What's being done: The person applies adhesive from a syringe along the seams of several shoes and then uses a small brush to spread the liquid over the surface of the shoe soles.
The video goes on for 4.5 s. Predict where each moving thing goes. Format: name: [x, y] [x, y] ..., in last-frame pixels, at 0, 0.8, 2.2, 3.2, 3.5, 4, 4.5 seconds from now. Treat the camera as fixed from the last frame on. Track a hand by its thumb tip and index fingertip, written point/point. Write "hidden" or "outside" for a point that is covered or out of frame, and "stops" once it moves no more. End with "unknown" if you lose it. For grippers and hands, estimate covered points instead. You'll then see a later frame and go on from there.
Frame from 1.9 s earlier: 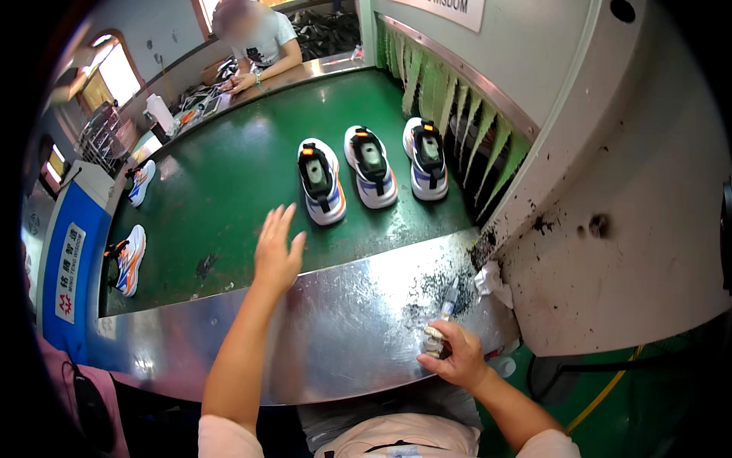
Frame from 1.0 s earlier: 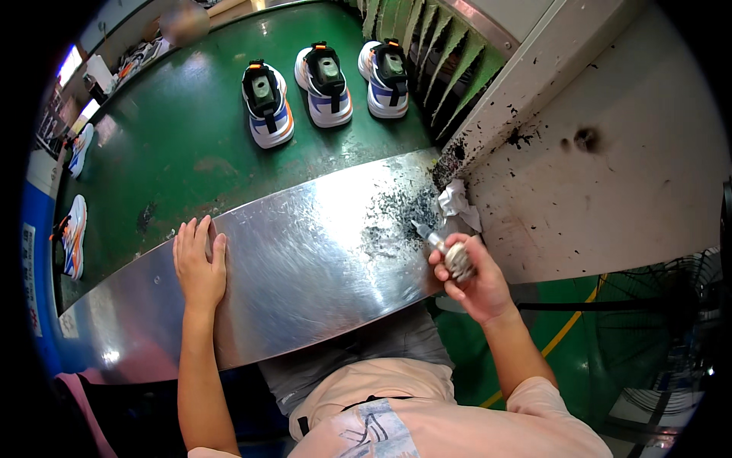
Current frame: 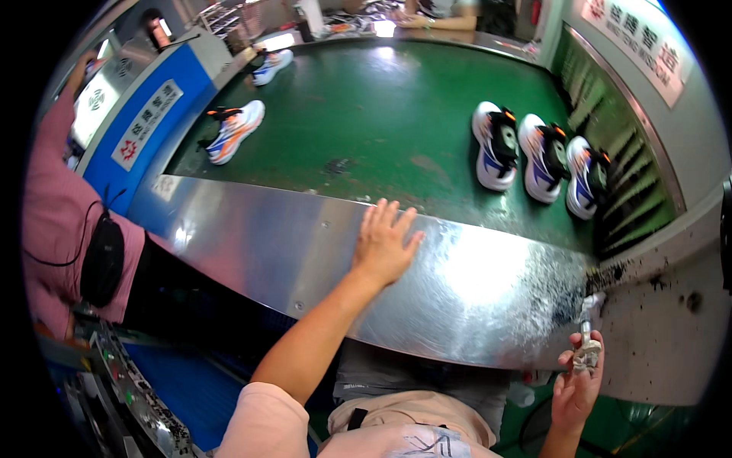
syringe with tape-wrapped grip: [587, 341] [523, 334] hidden [510, 330] [558, 335] [544, 332] [548, 333]
white, orange and blue sneaker on a green last: [233, 132] [233, 132] [270, 200] [363, 277] [412, 317] [408, 312] [396, 314]
left hand: [418, 234]/[409, 210] [182, 181]/[189, 184] [261, 239]/[279, 258] [368, 295]/[382, 250] [392, 355]/[408, 334] [409, 364]/[416, 331] [405, 363]/[412, 345]
right hand: [586, 364]/[594, 333] [503, 341]/[527, 321] [505, 325]/[524, 303] [498, 350]/[517, 317] [543, 360]/[554, 331] [536, 354]/[545, 325] [537, 353]/[546, 327]

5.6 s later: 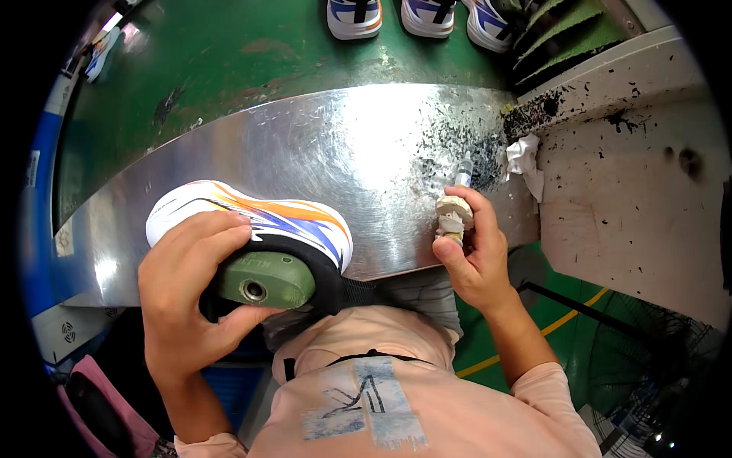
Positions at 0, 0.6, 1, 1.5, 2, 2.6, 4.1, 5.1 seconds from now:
syringe with tape-wrapped grip: [456, 204] [451, 211] [454, 217] [144, 231] [128, 244] [140, 267] [408, 297] [427, 260]
white, orange and blue sneaker on a green last: [254, 246] [252, 289] [245, 291] [231, 274] [239, 276] [233, 278] [242, 284] [304, 234]
left hand: [271, 300]/[244, 238] [267, 352]/[247, 335] [274, 359]/[253, 340] [278, 348]/[277, 343] [287, 362]/[282, 349] [279, 361]/[278, 351] [266, 344]/[248, 325] [280, 269]/[262, 199]
right hand: [430, 243]/[451, 192] [427, 252]/[449, 199] [432, 261]/[451, 209] [100, 65]/[135, 205] [85, 159]/[121, 232] [67, 264]/[165, 245] [541, 285]/[406, 292] [514, 271]/[405, 256]

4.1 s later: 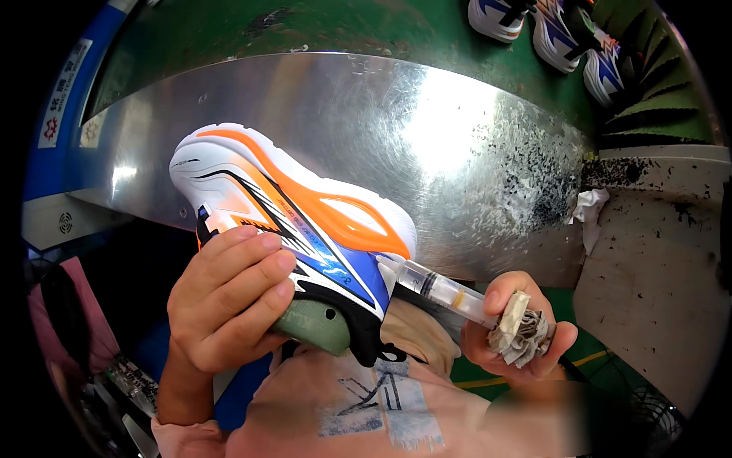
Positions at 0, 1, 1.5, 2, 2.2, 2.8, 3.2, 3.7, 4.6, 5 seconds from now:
syringe with tape-wrapped grip: [475, 307] [500, 275] [518, 293] [497, 298] [498, 226] [215, 223] [312, 266] [473, 326] [518, 336] [498, 303]
white, orange and blue sneaker on a green last: [295, 235] [418, 207] [467, 240] [450, 277] [384, 273] [227, 239] [260, 254] [291, 276] [350, 241] [375, 205]
left hand: [299, 310]/[289, 285] [349, 233]/[362, 148] [416, 187]/[385, 169] [433, 201]/[415, 134] [369, 307]/[438, 250] [272, 325]/[263, 330] [281, 336]/[266, 345] [260, 325]/[251, 333] [276, 282]/[245, 243] [280, 224]/[293, 140]
right hand: [598, 333]/[471, 300] [570, 313]/[472, 263] [576, 357]/[482, 269] [560, 312]/[503, 281] [545, 223]/[506, 214] [190, 184]/[260, 212] [443, 311]/[360, 261] [616, 388]/[488, 330] [579, 403]/[500, 323] [522, 401]/[486, 306]

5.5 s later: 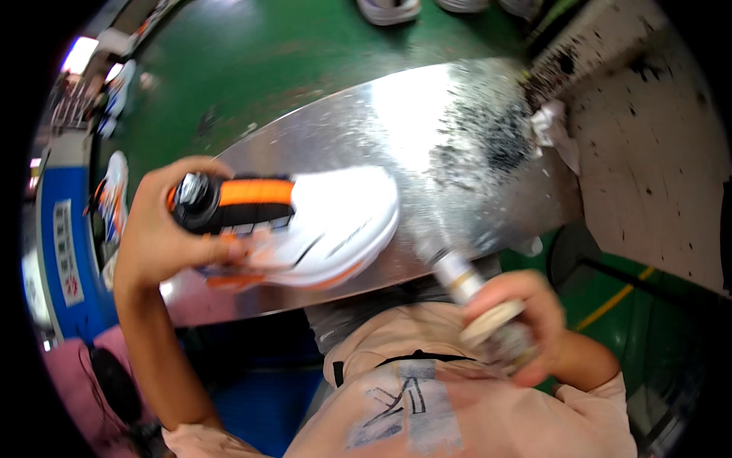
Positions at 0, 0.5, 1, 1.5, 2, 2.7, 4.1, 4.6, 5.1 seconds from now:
syringe with tape-wrapped grip: [475, 298] [380, 177] [372, 186] [396, 194] [458, 190] [505, 187] [476, 191] [512, 185] [502, 196]
white, orange and blue sneaker on a green last: [286, 227] [284, 215] [277, 217] [270, 197] outside outside stops
white, orange and blue sneaker on a green last: [112, 197] [112, 197] [112, 197] [112, 197] [112, 197] [112, 197] [188, 208] [291, 200] [285, 249]
left hand: [235, 246]/[220, 180] [234, 205]/[209, 191] [233, 205]/[212, 196] [224, 198]/[204, 193] [348, 34]/outside [113, 224]/[117, 235] [213, 263]/[174, 245] [265, 242]/[255, 168] [292, 293]/[285, 258]
right hand: [508, 401]/[480, 281] [352, 250]/[372, 157] [346, 262]/[362, 169] [372, 253]/[392, 170] [439, 232]/[453, 181] [464, 228]/[493, 182] [445, 235]/[469, 182] [506, 214]/[497, 176] [479, 238]/[494, 187]

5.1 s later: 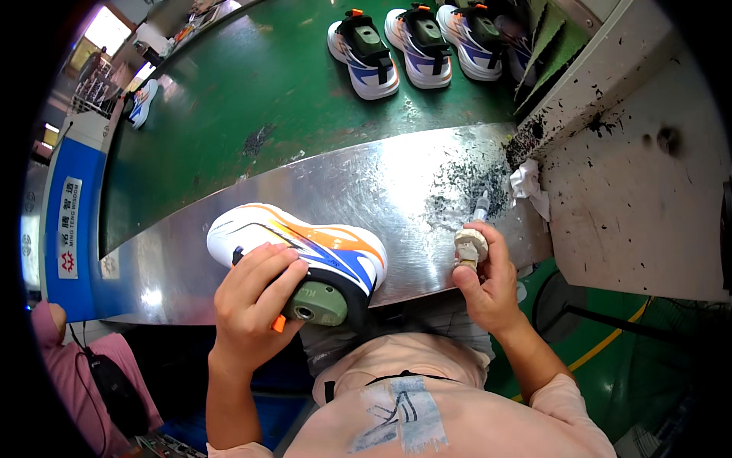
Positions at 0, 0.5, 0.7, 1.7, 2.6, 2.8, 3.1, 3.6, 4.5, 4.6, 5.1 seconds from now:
syringe with tape-wrapped grip: [474, 235] [473, 234] [469, 231] [365, 221] [454, 257] [317, 223] [217, 222] [206, 234] [309, 286] [324, 299] [409, 316]
white, orange and blue sneaker on a green last: [303, 259] [294, 255] [282, 257] [258, 271] [247, 282] [246, 290] [261, 284] [285, 286] [259, 287] stops
left hand: [300, 299]/[303, 266] [306, 293]/[308, 250] [304, 290]/[303, 251] [306, 304]/[306, 271] [307, 323]/[309, 311] [315, 341]/[319, 330] [322, 348]/[327, 335] [328, 356]/[329, 341] [313, 350]/[318, 341] [311, 347]/[317, 340] [304, 326]/[306, 319]
right hand: [453, 266]/[468, 228] [455, 262]/[468, 225] [450, 259]/[466, 221] [363, 257]/[350, 209] [448, 287]/[456, 239] [357, 169]/[318, 204] [213, 132]/[200, 211] [182, 166]/[199, 227] [309, 290]/[329, 276] [335, 315]/[343, 287] [503, 328]/[414, 313]

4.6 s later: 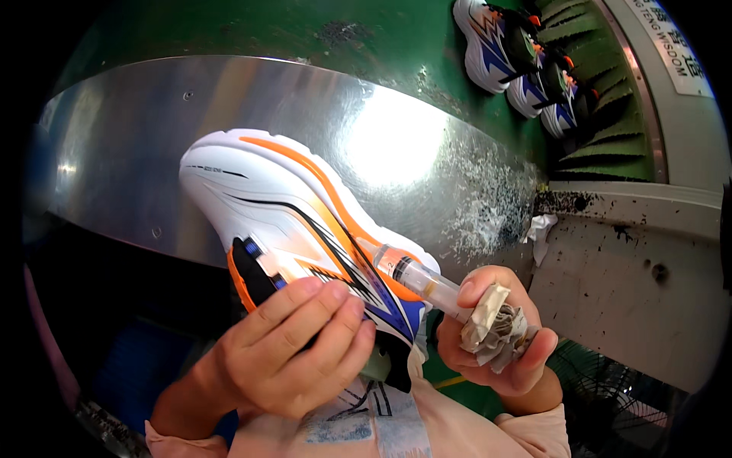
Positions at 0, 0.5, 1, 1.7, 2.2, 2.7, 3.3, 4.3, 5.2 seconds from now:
syringe with tape-wrapped grip: [453, 300] [482, 326] [488, 315] [501, 298] [512, 313] [489, 318] [409, 235] [518, 328] [516, 322]
white, orange and blue sneaker on a green last: [311, 240] [338, 252] [381, 254] [425, 246] [456, 267] [451, 280] [315, 283] [337, 290] [388, 247]
left hand: [340, 339]/[360, 334] [339, 308]/[362, 305] [359, 298]/[380, 276] [391, 293]/[433, 207] [459, 260]/[456, 194] [471, 245]/[471, 175] [308, 330]/[328, 343] [299, 336]/[296, 352] [334, 287]/[359, 231]
right hand: [576, 342]/[440, 280] [573, 353]/[477, 321] [558, 333]/[473, 310] [543, 325]/[476, 291] [542, 355]/[487, 305] [540, 330]/[493, 305] [521, 149]/[399, 223] [604, 347]/[508, 325] [553, 365]/[498, 318]

